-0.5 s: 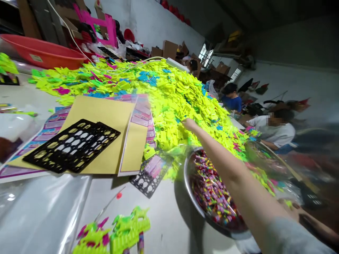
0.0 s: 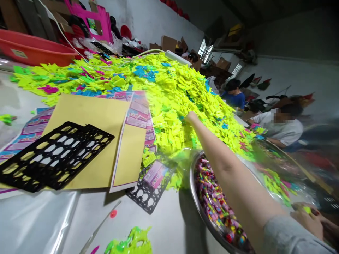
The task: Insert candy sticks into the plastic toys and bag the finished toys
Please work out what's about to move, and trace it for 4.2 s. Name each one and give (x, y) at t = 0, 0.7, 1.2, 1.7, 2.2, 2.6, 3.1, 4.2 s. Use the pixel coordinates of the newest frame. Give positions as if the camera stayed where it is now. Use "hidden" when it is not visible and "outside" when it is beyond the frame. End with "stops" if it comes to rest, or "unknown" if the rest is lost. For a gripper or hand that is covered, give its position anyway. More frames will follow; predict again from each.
blue plastic toy: (182, 118) hidden hidden outside outside hidden hidden outside

